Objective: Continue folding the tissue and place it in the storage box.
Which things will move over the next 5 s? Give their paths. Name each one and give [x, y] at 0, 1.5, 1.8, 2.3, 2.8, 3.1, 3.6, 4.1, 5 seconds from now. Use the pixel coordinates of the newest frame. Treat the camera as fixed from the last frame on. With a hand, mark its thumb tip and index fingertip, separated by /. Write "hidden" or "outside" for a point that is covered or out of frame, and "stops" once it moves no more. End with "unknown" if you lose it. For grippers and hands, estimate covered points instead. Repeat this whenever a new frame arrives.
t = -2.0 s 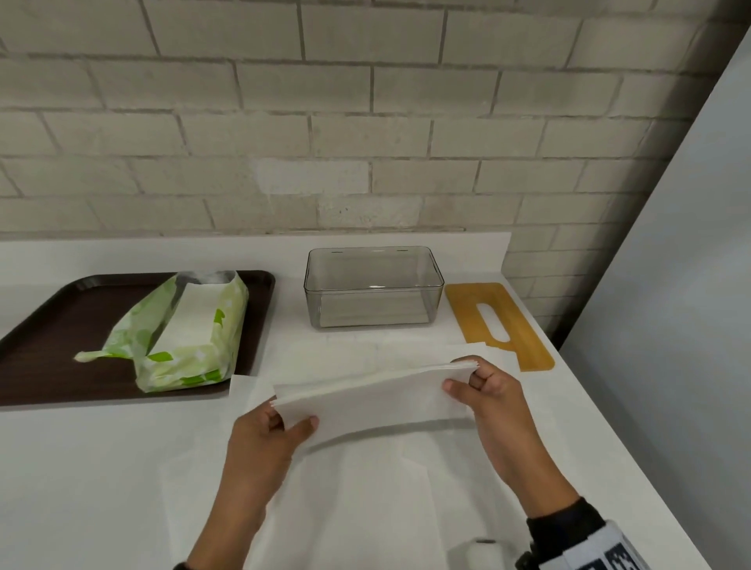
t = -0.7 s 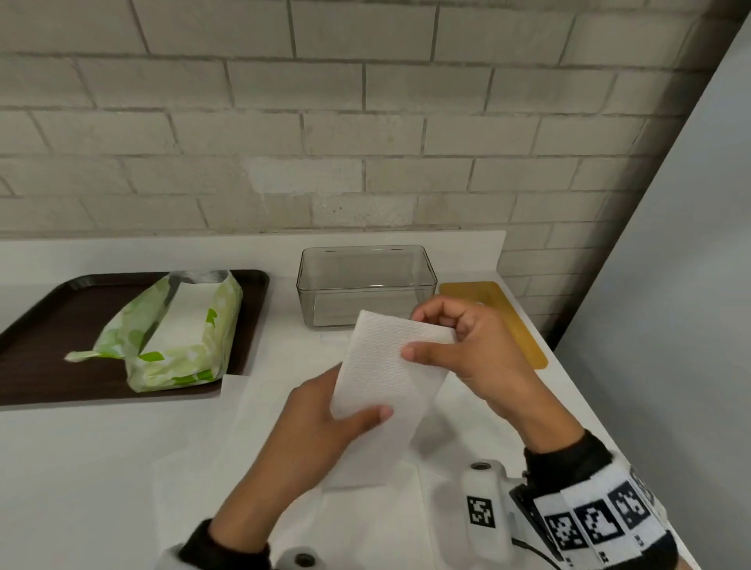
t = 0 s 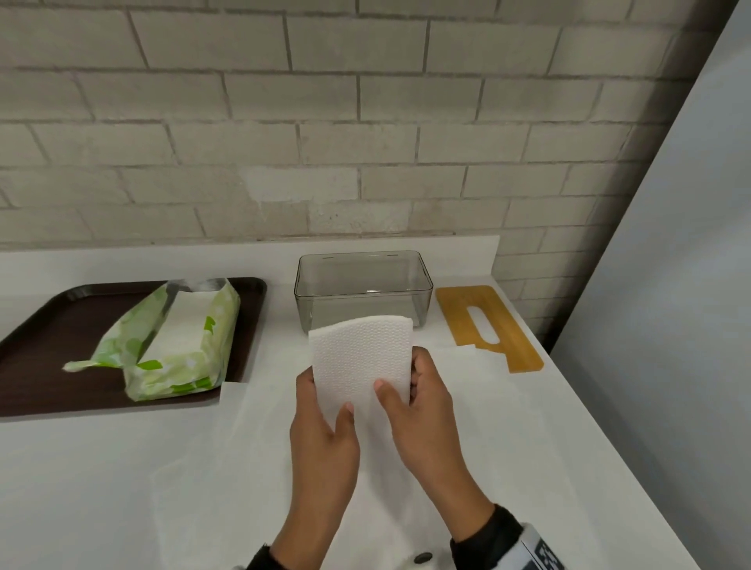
stack of folded white tissues: [363, 382] [274, 405] [289, 425] [295, 445] [336, 425] [339, 451] [320, 441] [316, 444] [355, 450]
white tissue sheet: hidden [420, 410] [408, 413] [415, 383] [359, 446] [341, 453] hidden hidden hidden
white tissue sheet: hidden hidden hidden hidden hidden hidden [450, 411] [418, 378] [356, 451]
left hand: [349, 394]/[335, 358] [265, 393]/[261, 387] [277, 409]/[274, 397] [279, 418]/[282, 410] [328, 397]/[334, 384] [292, 382]/[326, 385] [299, 403]/[313, 392] [299, 409]/[312, 399] [322, 394]/[343, 386]
right hand: [375, 370]/[391, 341] [430, 396]/[445, 396] [398, 378]/[422, 382] [425, 353]/[428, 317] [377, 421]/[350, 348] [363, 419]/[330, 348] [447, 392]/[464, 378] [436, 373]/[450, 366] [368, 325]/[374, 325]

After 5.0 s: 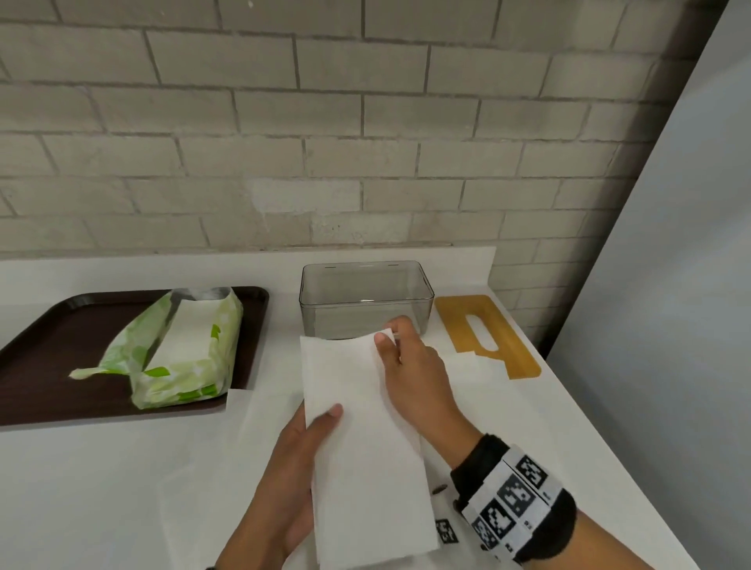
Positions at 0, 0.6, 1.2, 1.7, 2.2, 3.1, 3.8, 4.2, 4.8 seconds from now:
stack of folded white tissues: [366, 452] [372, 365] [374, 395] [374, 417] [395, 411] [378, 381] [371, 418] [378, 401] [393, 400]
left hand: [335, 397]/[353, 390] [363, 353]/[350, 320] [305, 394]/[300, 373] [302, 444]/[309, 403] [363, 467]/[366, 443] [357, 408]/[355, 363] [319, 377]/[309, 362] [305, 416]/[317, 405] [355, 474]/[345, 458]
right hand: [377, 331]/[382, 331] [395, 328]/[401, 302] [422, 393]/[425, 385] [427, 419]/[423, 384] [425, 362]/[432, 339] [385, 374]/[398, 340] [407, 452]/[397, 427] [437, 394]/[435, 382] [428, 354]/[441, 334]

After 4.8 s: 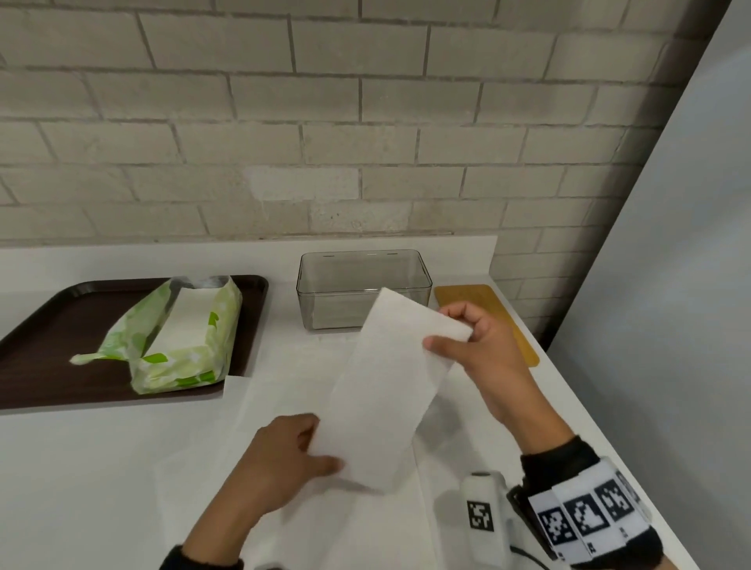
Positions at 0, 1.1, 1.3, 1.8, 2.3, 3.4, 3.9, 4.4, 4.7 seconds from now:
stack of folded white tissues: [385, 388] [341, 373] [352, 387] [364, 406] [364, 423] [355, 388] [366, 391] [366, 403] [368, 402]
white tissue sheet: hidden [491, 441] [491, 441] [475, 399] [370, 428] hidden hidden hidden hidden
left hand: [346, 460]/[337, 444] [334, 360]/[330, 347] [346, 374]/[345, 367] [354, 382]/[351, 368] [346, 370]/[359, 362] [347, 365]/[338, 345] [302, 408]/[306, 400] [297, 416]/[306, 389] [314, 424]/[303, 402]
right hand: [420, 342]/[433, 322] [494, 398]/[493, 395] [501, 434]/[532, 426] [475, 379]/[485, 385] [383, 346]/[391, 376] [355, 388]/[364, 354] [423, 384]/[421, 374] [427, 402]/[425, 386] [428, 376]/[430, 355]

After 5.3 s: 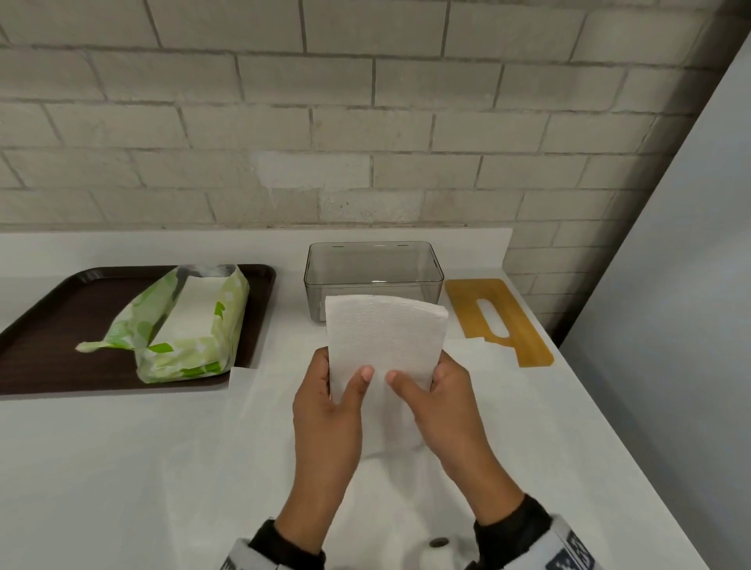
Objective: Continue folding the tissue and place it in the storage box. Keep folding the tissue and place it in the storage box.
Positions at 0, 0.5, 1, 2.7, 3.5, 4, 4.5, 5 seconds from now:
stack of folded white tissues: [383, 370] [395, 358] [391, 355] hidden [367, 302] stops
thin bunch of folded white tissues: hidden hidden hidden hidden [321, 439] [331, 438] [329, 431] [339, 400]
white tissue sheet: hidden hidden hidden hidden [421, 380] [413, 351] [421, 336] [433, 269]
left hand: [368, 363]/[360, 343] [365, 385]/[365, 350] [372, 380]/[377, 365] unknown
right hand: [384, 365]/[395, 338] [393, 374]/[403, 339] [396, 377]/[399, 353] unknown

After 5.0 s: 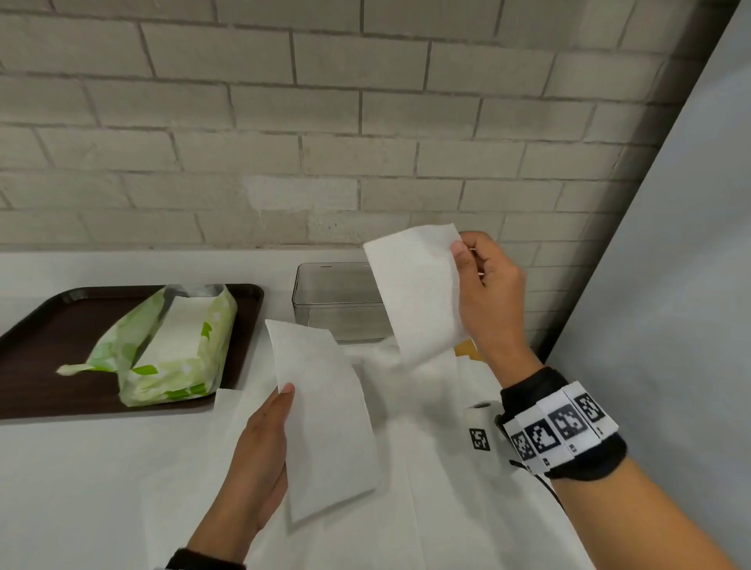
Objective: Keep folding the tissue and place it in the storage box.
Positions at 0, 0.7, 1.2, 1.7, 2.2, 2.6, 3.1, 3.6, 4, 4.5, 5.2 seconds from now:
thin bunch of folded white tissues: [325, 421] [344, 430] [292, 439] [298, 442] [348, 426] [270, 450] [217, 467] [243, 458] [247, 455] [317, 446] [344, 402]
white tissue sheet: [417, 291] [354, 418] hidden hidden hidden hidden hidden hidden hidden hidden hidden
white tissue sheet: hidden [442, 329] [428, 339] [458, 277] [353, 425] hidden hidden hidden hidden hidden hidden
white tissue sheet: hidden hidden hidden hidden hidden hidden [337, 479] [337, 479] [342, 451] [318, 447] hidden
left hand: [290, 381]/[296, 376] [325, 391]/[340, 384] [277, 414]/[274, 423] [275, 417]/[287, 408] [296, 379]/[342, 388] [248, 426]/[267, 409] [192, 443]/[211, 427] [220, 434]/[238, 417] [222, 432]/[240, 419] [270, 398]/[312, 393] [340, 382]/[320, 355]
right hand: [457, 243]/[443, 248] [396, 314]/[393, 312] [447, 334]/[460, 322] [483, 250]/[476, 240] [369, 309]/[368, 313] [378, 348]/[370, 340] [340, 436]/[362, 424] [341, 447]/[353, 419] [345, 388]/[352, 375] [342, 329]/[345, 320] [353, 370]/[368, 340]

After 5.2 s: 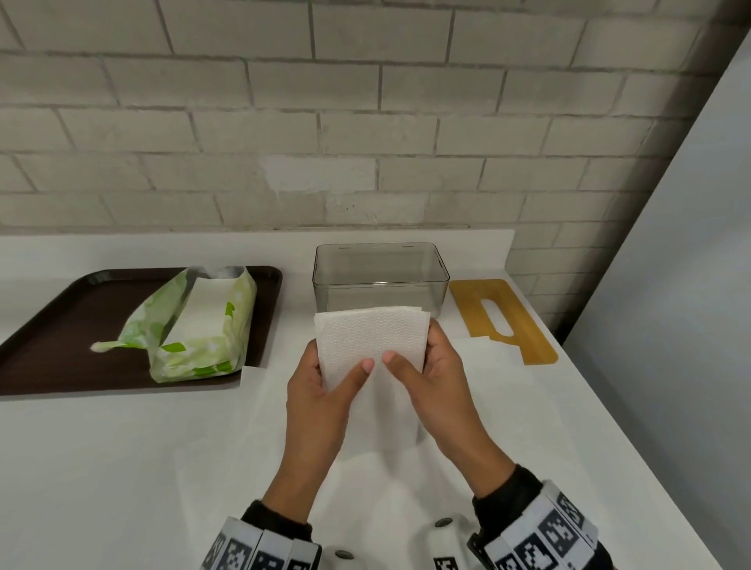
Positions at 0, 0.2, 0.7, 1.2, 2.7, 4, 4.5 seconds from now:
thin bunch of folded white tissues: [373, 376] [369, 369] [395, 382] [392, 394] [392, 368] [335, 362] [329, 392]
left hand: [369, 357]/[349, 330] [353, 346]/[349, 325] [321, 408]/[328, 371] [326, 391]/[335, 371] [393, 387]/[368, 350] [313, 343]/[318, 335] [305, 347]/[313, 341]
right hand: [382, 346]/[396, 315] [367, 375]/[383, 334] [459, 367]/[456, 354] [449, 390]/[449, 380] [396, 377]/[414, 338] [465, 416]/[444, 411] [467, 439]/[465, 412]

